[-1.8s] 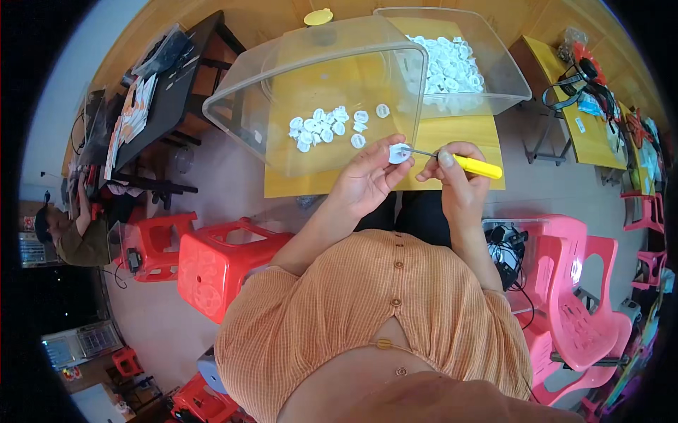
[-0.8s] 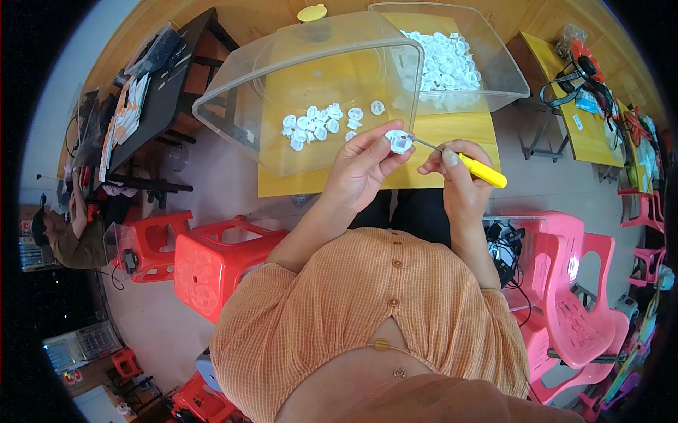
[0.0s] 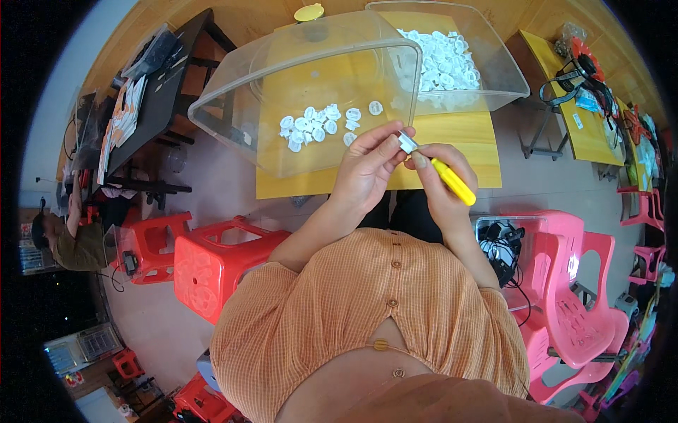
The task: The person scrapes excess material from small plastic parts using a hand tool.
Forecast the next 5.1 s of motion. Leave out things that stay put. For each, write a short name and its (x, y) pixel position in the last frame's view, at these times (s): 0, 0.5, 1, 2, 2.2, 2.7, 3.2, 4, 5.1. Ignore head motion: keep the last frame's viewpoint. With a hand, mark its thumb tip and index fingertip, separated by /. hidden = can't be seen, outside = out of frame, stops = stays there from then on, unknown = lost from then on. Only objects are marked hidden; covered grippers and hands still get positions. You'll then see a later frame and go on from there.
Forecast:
yellow-handled scraping tool: (444, 172) (435, 170) (452, 159) (457, 152) (457, 151) (456, 152) (459, 156) (455, 163) (424, 150)
small round white plastic part: (407, 143) (400, 137) (387, 133) (394, 136) (397, 138) (404, 142) (406, 142) (402, 144) hidden
left hand: (388, 140)/(399, 123) (390, 144)/(395, 122) (374, 132)/(384, 115) (379, 132)/(397, 113) (382, 135)/(402, 116) (388, 138)/(409, 117) (397, 143)/(413, 117) (392, 143)/(410, 121) (366, 131)/(376, 129)
right hand: (420, 160)/(424, 150) (411, 160)/(413, 146) (431, 157)/(427, 140) (450, 147)/(436, 137) (453, 148)/(438, 136) (466, 149)/(446, 139) (466, 152)/(446, 142) (458, 163)/(442, 152) (438, 162)/(436, 145)

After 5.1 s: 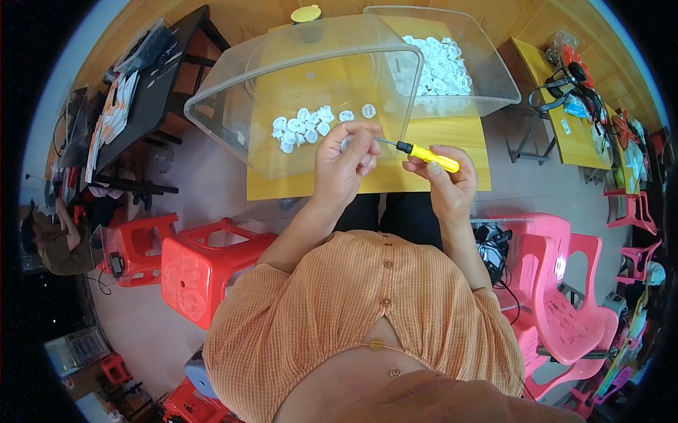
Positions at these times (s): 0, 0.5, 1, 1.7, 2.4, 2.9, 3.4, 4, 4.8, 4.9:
yellow-handled scraping tool: (420, 153) (418, 173) (468, 136) (497, 130) (451, 145) (425, 149) (460, 153) (434, 176) stops
small round white plastic part: hidden (381, 163) (381, 177) (382, 179) (381, 172) (396, 167) (387, 155) (387, 147) (400, 158) (400, 158)
left hand: (364, 133)/(374, 131) (406, 165)/(406, 152) (399, 177)/(400, 169) (397, 179)/(397, 173) (400, 171)/(402, 164) (419, 168)/(422, 169) (379, 142)/(399, 136) (379, 148)/(394, 128) (393, 161)/(404, 139) (393, 161)/(405, 140)
right hand: (433, 165)/(432, 148) (407, 173)/(407, 162) (475, 136)/(476, 133) (515, 135)/(512, 130) (459, 135)/(457, 140) (454, 146)/(448, 140) (462, 152)/(462, 138) (436, 179)/(434, 169) stops

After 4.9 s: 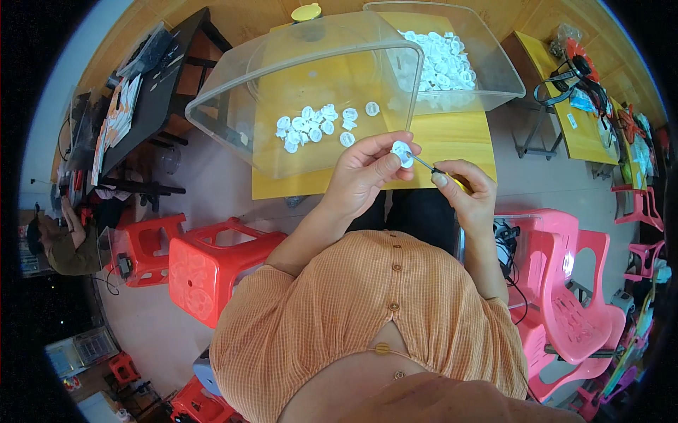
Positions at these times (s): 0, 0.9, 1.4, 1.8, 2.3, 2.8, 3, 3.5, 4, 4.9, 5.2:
yellow-handled scraping tool: (443, 174) (455, 165) (467, 159) (491, 196) (472, 213) (458, 226) (459, 228) (453, 233) (458, 227) (461, 216) (459, 219)
small round white plastic part: (403, 154) (397, 149) (392, 143) (403, 152) (404, 209) (399, 222) (398, 219) (397, 204) (400, 204) (405, 195) (405, 193)
left hand: (395, 158)/(407, 136) (391, 154)/(400, 132) (383, 146)/(394, 126) (388, 155)/(407, 131) (393, 218)/(409, 180) (390, 231)/(404, 197) (387, 225)/(404, 191) (391, 212)/(403, 179) (398, 215)/(406, 180) (395, 203)/(411, 170) (394, 201)/(409, 168)
right hand: (438, 181)/(440, 169) (464, 169)/(458, 157) (465, 202)/(467, 140) (495, 219)/(485, 170) (467, 221)/(465, 201) (461, 227)/(455, 214) (462, 228)/(456, 215) (448, 232)/(451, 221) (456, 231)/(456, 215) (452, 217)/(457, 205) (448, 219)/(453, 207)

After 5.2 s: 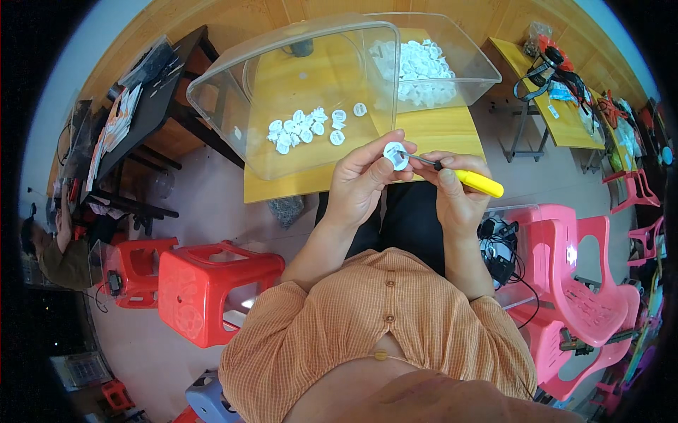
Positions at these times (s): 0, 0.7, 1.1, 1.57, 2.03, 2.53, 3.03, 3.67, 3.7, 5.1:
yellow-handled scraping tool: (454, 173) (455, 175) (455, 178) (454, 179) (458, 170) (461, 166) stops
small round white plastic part: (396, 155) (396, 157) (396, 158) (396, 157) (404, 165) (403, 161) (409, 168) (405, 164) (405, 164) (409, 169)
left hand: (386, 163)/(397, 133) (383, 162)/(398, 133) (383, 164)/(396, 133) (387, 164)/(398, 134) (398, 173)/(406, 142) (394, 166)/(406, 137) (404, 174)/(416, 148) (400, 170)/(411, 145) (399, 170)/(411, 145) (407, 175)/(417, 150)
right hand: (444, 175)/(446, 163) (445, 178)/(449, 162) (447, 181)/(450, 166) (445, 181)/(449, 168) (452, 169)/(452, 161) (456, 167)/(455, 157) stops

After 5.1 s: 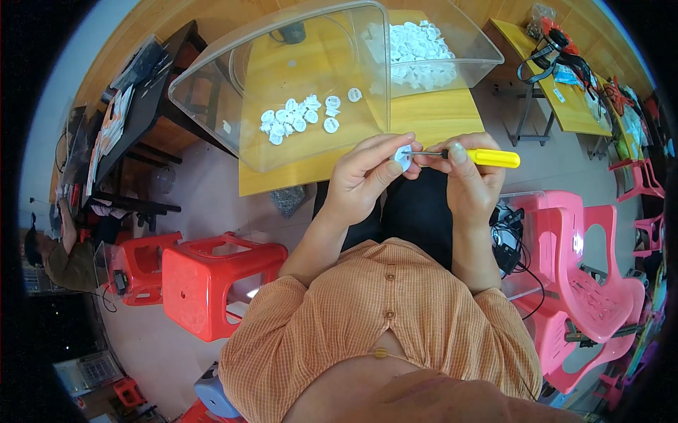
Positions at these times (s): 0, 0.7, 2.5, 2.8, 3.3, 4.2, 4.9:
small round white plastic part: (403, 158) (399, 152) (396, 142) stops
left hand: (401, 164)/(411, 137) (397, 161)/(408, 132) (392, 156)/(390, 126) (388, 148)/(392, 123) (395, 155)/(390, 127) (394, 153)/(386, 129) (393, 151)/(385, 123)
right hand: (458, 151)/(456, 145) (453, 146)/(450, 143) (442, 156)/(448, 145) (461, 143)/(458, 136) (442, 158)/(445, 147) stops

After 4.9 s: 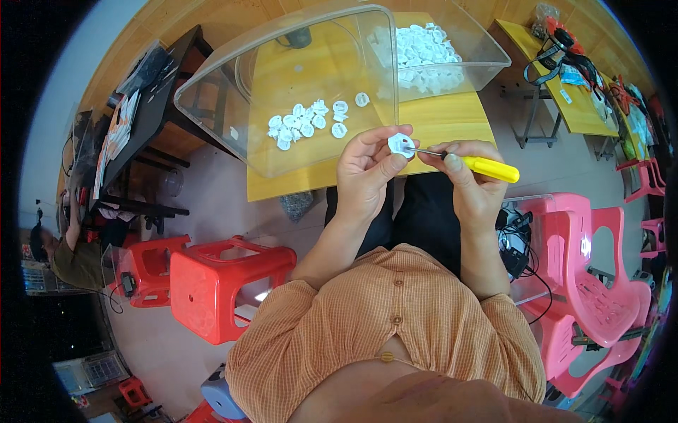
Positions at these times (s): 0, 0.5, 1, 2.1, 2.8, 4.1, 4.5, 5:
yellow-handled scraping tool: (464, 162) (453, 179) (453, 183) (466, 178) (465, 181) (578, 173) (576, 174) (505, 171)
small round white plastic part: (402, 146) (402, 149) (401, 149) (403, 151) (411, 159) hidden hidden hidden
small round white plastic part: (362, 99) (362, 99) (362, 99) (362, 99) (362, 99) (364, 100) (367, 100) (376, 118)
left hand: (401, 159)/(393, 130) (402, 162)/(392, 135) (400, 163)/(391, 136) (402, 166)/(394, 135) (407, 170)/(412, 138) (371, 106)/(369, 92) (367, 108)/(364, 100) (365, 128)/(381, 110)
right hand: (451, 162)/(454, 150) (431, 175)/(438, 164) (430, 177)/(440, 169) (448, 177)/(454, 165) (444, 179)/(448, 170) (584, 173)/(581, 158) (578, 171)/(577, 156) (493, 168)/(493, 154)

